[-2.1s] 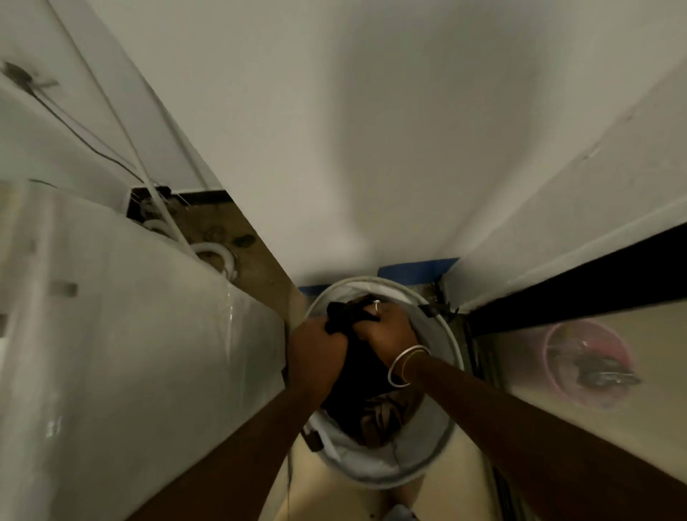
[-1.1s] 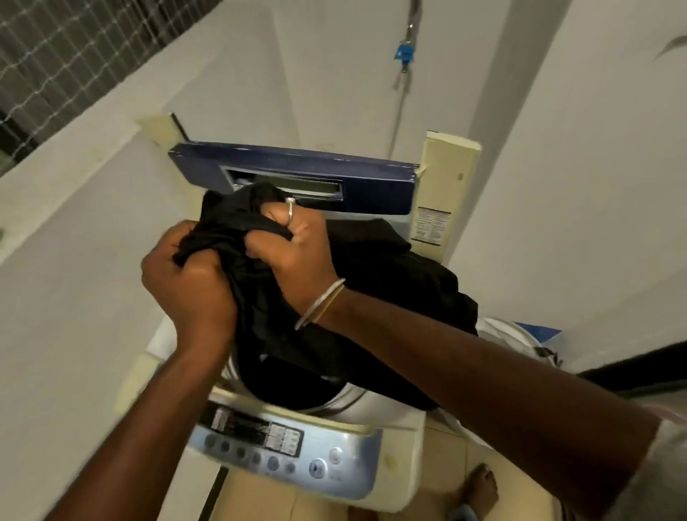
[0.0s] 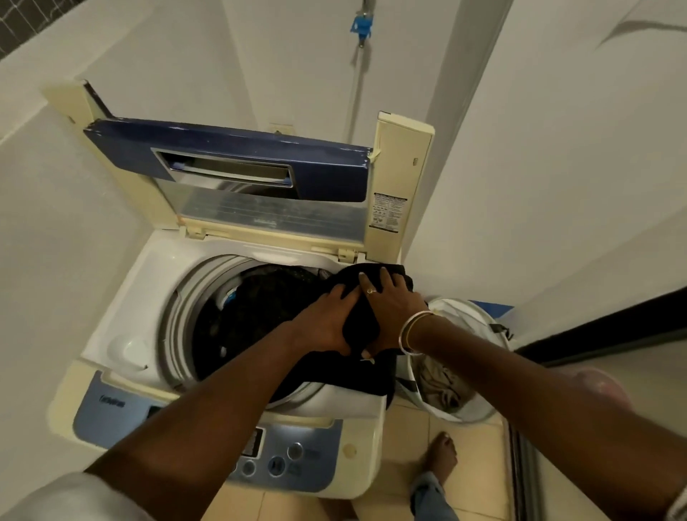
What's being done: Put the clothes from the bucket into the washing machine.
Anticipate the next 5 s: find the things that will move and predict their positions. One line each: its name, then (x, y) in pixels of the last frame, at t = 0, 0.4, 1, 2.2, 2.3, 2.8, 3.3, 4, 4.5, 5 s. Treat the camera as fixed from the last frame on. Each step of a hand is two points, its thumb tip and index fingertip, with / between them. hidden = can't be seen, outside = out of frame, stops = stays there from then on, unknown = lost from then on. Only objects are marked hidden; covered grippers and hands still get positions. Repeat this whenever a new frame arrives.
black garment: (354, 333) (344, 348) (239, 328) (259, 337) stops
large tan cloth: (442, 385) (442, 385) (442, 385) (442, 385) (442, 385) (442, 385) (435, 361) (458, 338) (501, 323) (594, 334)
left hand: (353, 353)/(362, 285) (339, 327)/(347, 318) (162, 245)/(162, 236) (399, 272)/(401, 277) (439, 275)/(441, 281) (457, 319)/(457, 319) (438, 387)/(428, 351) (452, 339)/(433, 320) (466, 325)/(464, 323) unknown
right hand: (367, 358)/(364, 276) (353, 330)/(360, 308) (191, 251)/(186, 246) (403, 275)/(406, 281) (439, 276)/(441, 285) (463, 326)/(467, 330) (434, 376)/(447, 346) (454, 333)/(451, 327) (520, 299)/(517, 292) (557, 229)/(573, 230)

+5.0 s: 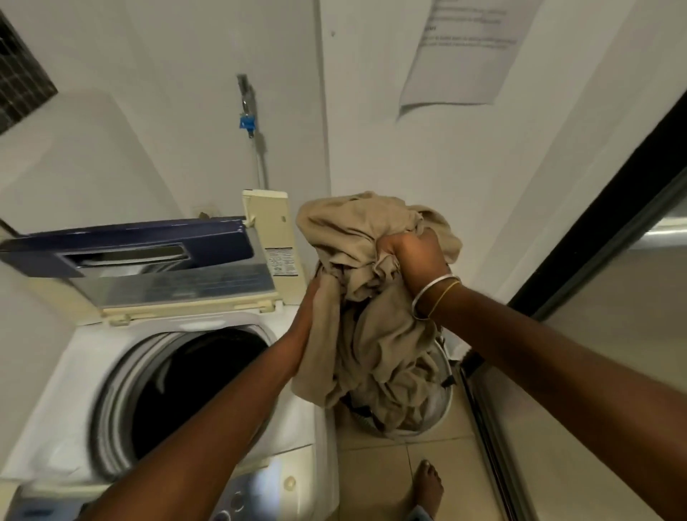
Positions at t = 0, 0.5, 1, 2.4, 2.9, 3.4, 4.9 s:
large tan cloth: (370, 306) outside outside (49, 354) outside (47, 366) hidden
right hand: (373, 246)/(376, 244) outside outside (95, 322)/(75, 304) outside outside/(13, 231) unknown

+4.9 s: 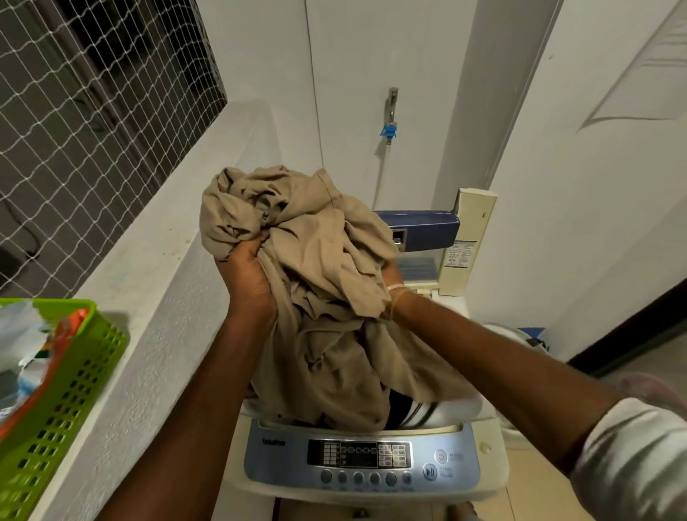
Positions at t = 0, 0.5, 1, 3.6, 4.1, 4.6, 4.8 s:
large tan cloth: hidden hidden (348, 333) hidden (365, 374) (349, 371) (349, 371)

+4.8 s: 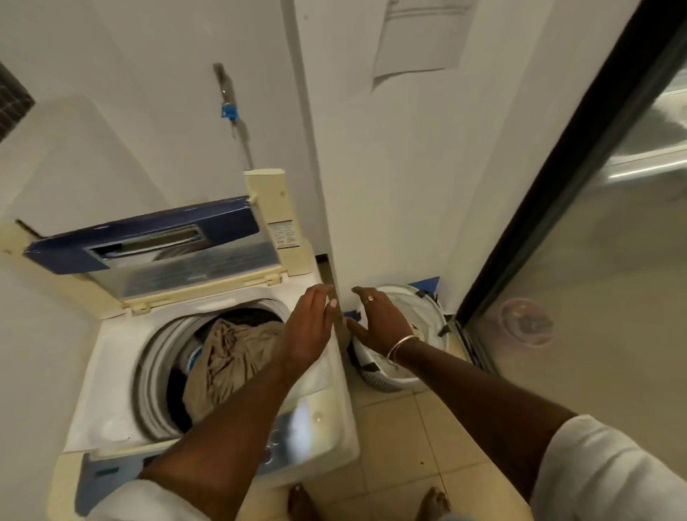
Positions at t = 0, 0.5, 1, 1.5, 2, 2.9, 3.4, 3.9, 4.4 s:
cream patterned cloth: (397, 339) (397, 339) (397, 339) (397, 339) (388, 345) (398, 321) (410, 308) (427, 307) (446, 296)
left hand: (331, 299)/(330, 287) (394, 281)/(393, 280) (398, 308)/(394, 306) (394, 349)/(383, 337) (388, 359)/(374, 338) (393, 328)/(378, 314) (402, 296)/(387, 288) (406, 293)/(397, 283) (410, 256)/(423, 232)
right hand: (345, 319)/(354, 291) (409, 291)/(413, 269) (408, 314)/(411, 297) (402, 345)/(403, 323) (401, 355)/(393, 328) (405, 325)/(402, 310) (418, 302)/(413, 285) (439, 295)/(431, 287) (445, 264)/(432, 256)

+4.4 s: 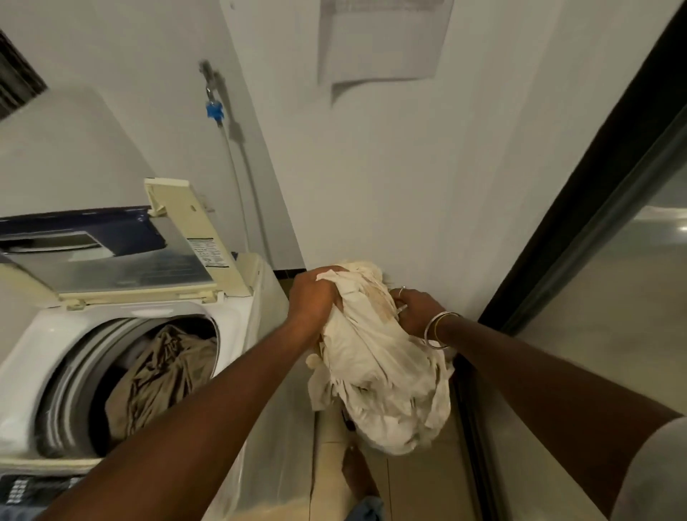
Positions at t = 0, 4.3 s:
cream patterned cloth: (378, 360) (59, 363)
blue and cream washing machine lid: (97, 252) (71, 260)
left hand: (334, 303)/(354, 277) (102, 284)/(109, 289)
right hand: (395, 317)/(385, 303) (68, 260)/(106, 273)

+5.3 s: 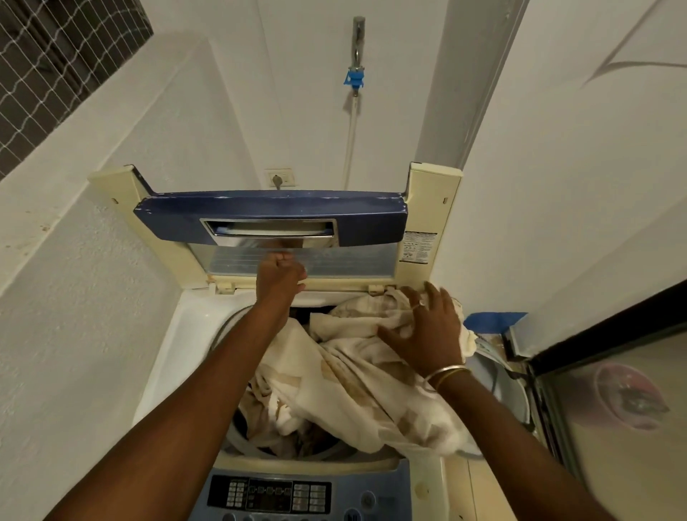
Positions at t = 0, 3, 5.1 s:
cream patterned cloth: (354, 376) (353, 355) (309, 369)
left hand: (301, 266)/(301, 261) (393, 368)/(408, 320) (307, 387)/(299, 333)
right hand: (377, 329)/(407, 289) (403, 372)/(436, 323) (316, 363)/(336, 346)

